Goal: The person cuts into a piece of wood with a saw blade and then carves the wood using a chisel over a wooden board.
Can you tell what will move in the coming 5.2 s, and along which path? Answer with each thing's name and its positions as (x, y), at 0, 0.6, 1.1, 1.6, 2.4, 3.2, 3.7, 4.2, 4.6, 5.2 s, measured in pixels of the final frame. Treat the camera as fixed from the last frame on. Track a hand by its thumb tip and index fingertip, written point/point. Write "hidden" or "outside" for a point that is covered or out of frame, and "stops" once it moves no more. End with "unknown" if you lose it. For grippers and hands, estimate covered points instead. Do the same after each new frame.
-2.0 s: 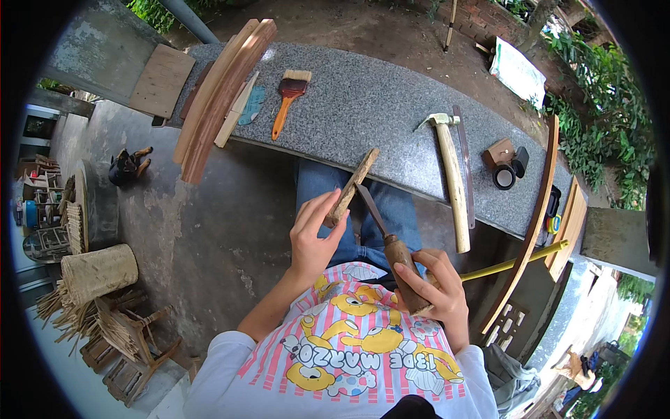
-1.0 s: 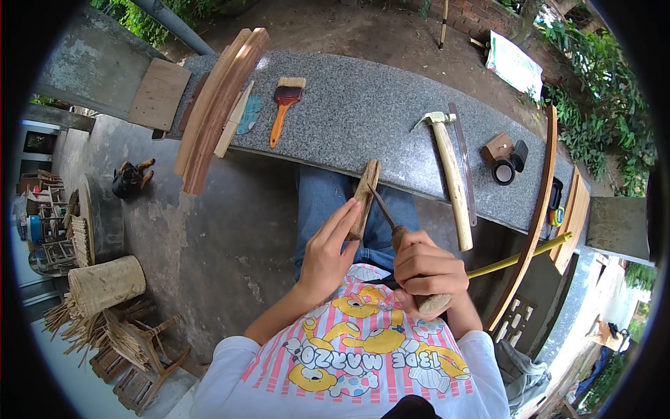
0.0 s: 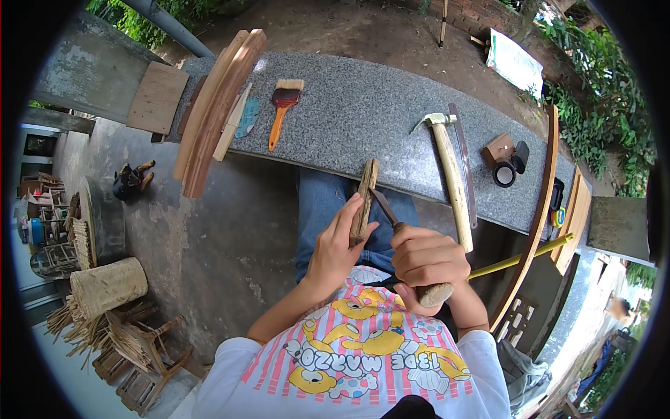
wood-handled chisel: (408, 243) (399, 237) (394, 247) (392, 244) (388, 230) (391, 224) (386, 215) (382, 212) (388, 220) (391, 216)
left hand: (371, 226)/(359, 197) (366, 225)/(359, 195) (365, 221)/(359, 193) (363, 220)/(356, 193) (355, 235)/(357, 195) (358, 230)/(358, 196) (357, 234)/(358, 193) stops
right hand: (397, 280)/(406, 281) (387, 273)/(396, 275) (382, 282)/(388, 284) (376, 275)/(385, 278) (373, 263)/(384, 263) (377, 253)/(384, 253) (375, 245)/(383, 246) (368, 252)/(378, 248) (377, 257)/(384, 255) (377, 247)/(385, 244)

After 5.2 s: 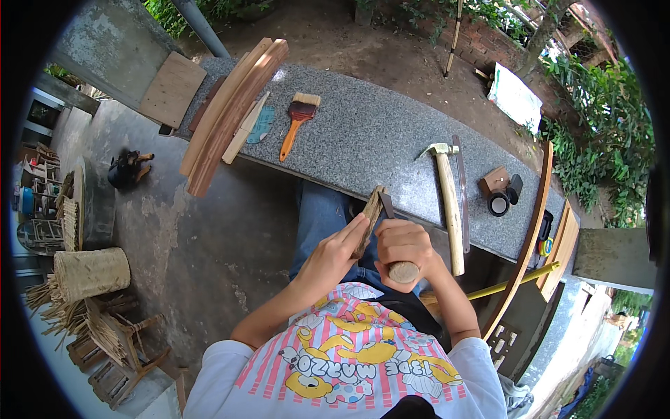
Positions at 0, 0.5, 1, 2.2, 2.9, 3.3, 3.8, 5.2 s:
wood-handled chisel: (395, 234) (397, 231) (393, 254) (388, 248) (390, 240) (391, 255) (390, 254) (395, 243)
right hand: (379, 262)/(387, 259) (380, 259)/(390, 258) (380, 290)/(388, 292) (371, 291)/(380, 286) (374, 285)/(383, 280) (376, 289)/(385, 285) (373, 291)/(381, 285) (376, 273)/(384, 271)

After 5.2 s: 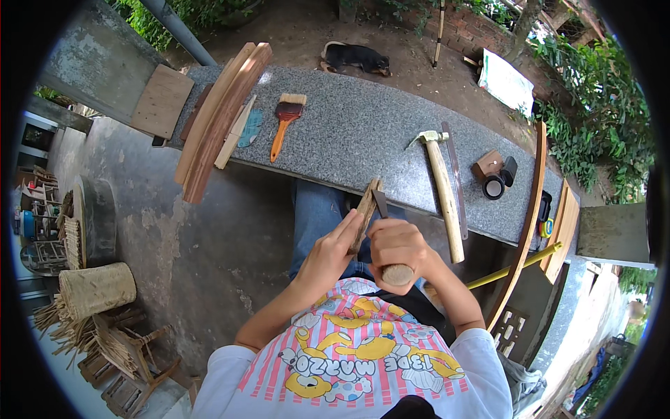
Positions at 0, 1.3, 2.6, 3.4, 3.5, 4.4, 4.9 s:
short grooved wood piece: (365, 213) (350, 207) (359, 192) (358, 205) (357, 206) (356, 210) (355, 211)
wood-handled chisel: (388, 234) (437, 190) (377, 241) (383, 242) (383, 233) (377, 244) (377, 239)
left hand: (352, 251)/(360, 214) (350, 236)/(353, 219) (360, 218)/(353, 210) (363, 232)/(354, 225) (361, 238)/(354, 224) (360, 239)/(349, 226) (358, 240)/(348, 226)
right hand: (372, 265)/(380, 262) (433, 189)/(441, 185) (352, 277)/(363, 280) (360, 284)/(371, 282) (360, 272)/(371, 271) (357, 280)/(365, 276) (361, 271)/(367, 271)

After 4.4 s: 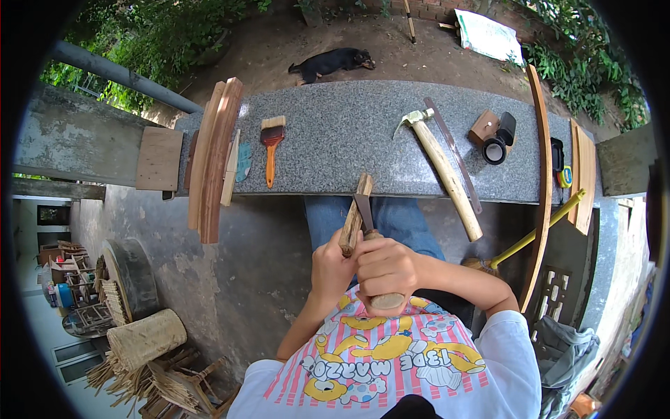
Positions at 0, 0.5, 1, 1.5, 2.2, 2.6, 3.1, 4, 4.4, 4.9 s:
wood-handled chisel: (375, 246) (374, 241) (372, 242) (375, 229) (375, 227) (377, 217) (372, 247) (374, 244) (374, 236) (372, 242)
left hand: (365, 241)/(353, 231) (363, 244)/(352, 232) (364, 244)/(353, 236) (363, 245)/(352, 233) (365, 248)/(352, 236) (365, 248)/(351, 240) (354, 238)/(350, 248) (373, 252)/(362, 242) (369, 248)/(358, 241) (364, 240)/(353, 246)
right hand: (362, 285)/(369, 280) (364, 276)/(370, 275) (358, 275)/(364, 274) (362, 270)/(372, 266) (362, 268)/(367, 263) (364, 255)/(369, 250) (365, 285)/(374, 285) (364, 284)/(369, 279) (362, 280)/(372, 276) (361, 278)/(369, 275)

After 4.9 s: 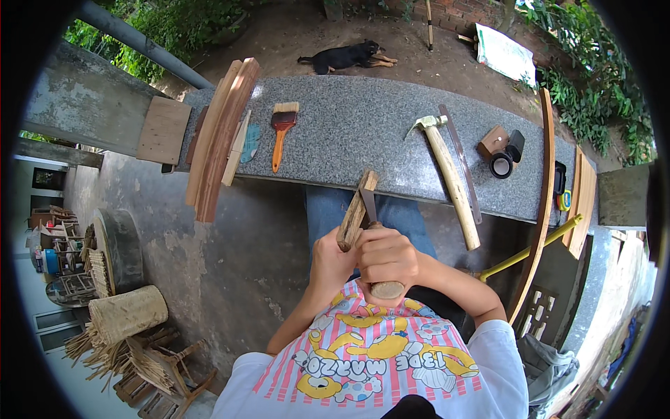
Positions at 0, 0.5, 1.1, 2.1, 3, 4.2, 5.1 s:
wood-handled chisel: (377, 238) (370, 232) (371, 235) (371, 227) (371, 212) (371, 218) (373, 218)
left hand: (366, 235)/(354, 240) (365, 240)/(357, 232) (360, 232)/(350, 239) (358, 229)/(352, 239) (352, 233)/(349, 242) (351, 233)/(349, 238) (361, 230)/(343, 202)
right hand: (361, 272)/(370, 270) (357, 269)/(365, 270) (356, 276)/(365, 272) (356, 270)/(361, 266) (353, 256)/(361, 257) (349, 259)/(358, 254) (353, 249)/(364, 248)

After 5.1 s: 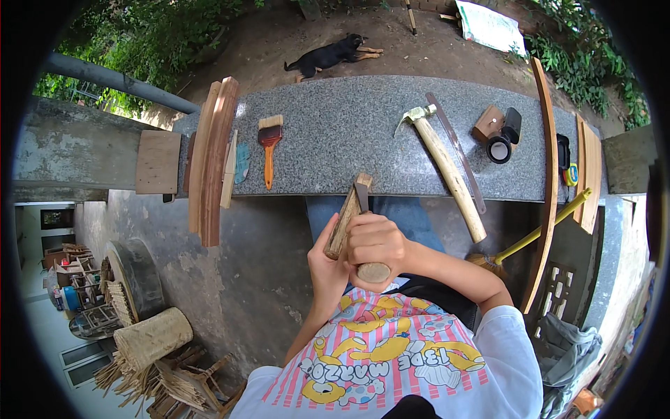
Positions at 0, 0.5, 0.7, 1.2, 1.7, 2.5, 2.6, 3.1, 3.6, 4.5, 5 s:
short grooved wood piece: (347, 216) (347, 215) (346, 213) (337, 220) (397, 220) (330, 170) (328, 165) (340, 167) (327, 175) (290, 205) (297, 195)
wood-handled chisel: (367, 227) (370, 214) (365, 222) (404, 262) (483, 212) (567, 275) (561, 266) (559, 249) (617, 279) (469, 219) (494, 243)
thin wooden board with chipped edge: (590, 175) (590, 175) (590, 175) (590, 175) (590, 175) (590, 175) (590, 175) (588, 181) (635, 224) (365, 189) (361, 185)
left hand: (358, 239)/(338, 212) (353, 238)/(337, 213) (354, 237)/(337, 210) (339, 248)/(327, 218) (374, 280)/(369, 225) (342, 198)/(344, 197) (338, 192)/(339, 192) (351, 194)/(351, 194) (341, 202)/(342, 203) (307, 217)/(310, 211) (314, 208)/(314, 203)
right hand: (351, 260)/(361, 259) (351, 256)/(357, 252) (351, 266)/(357, 263) (377, 275)/(378, 267) (463, 215)/(459, 194) (591, 226)/(583, 240) (584, 224)/(577, 237) (583, 223)/(577, 229) (641, 256)/(637, 260) (440, 177)/(447, 183) (465, 215)/(465, 206)

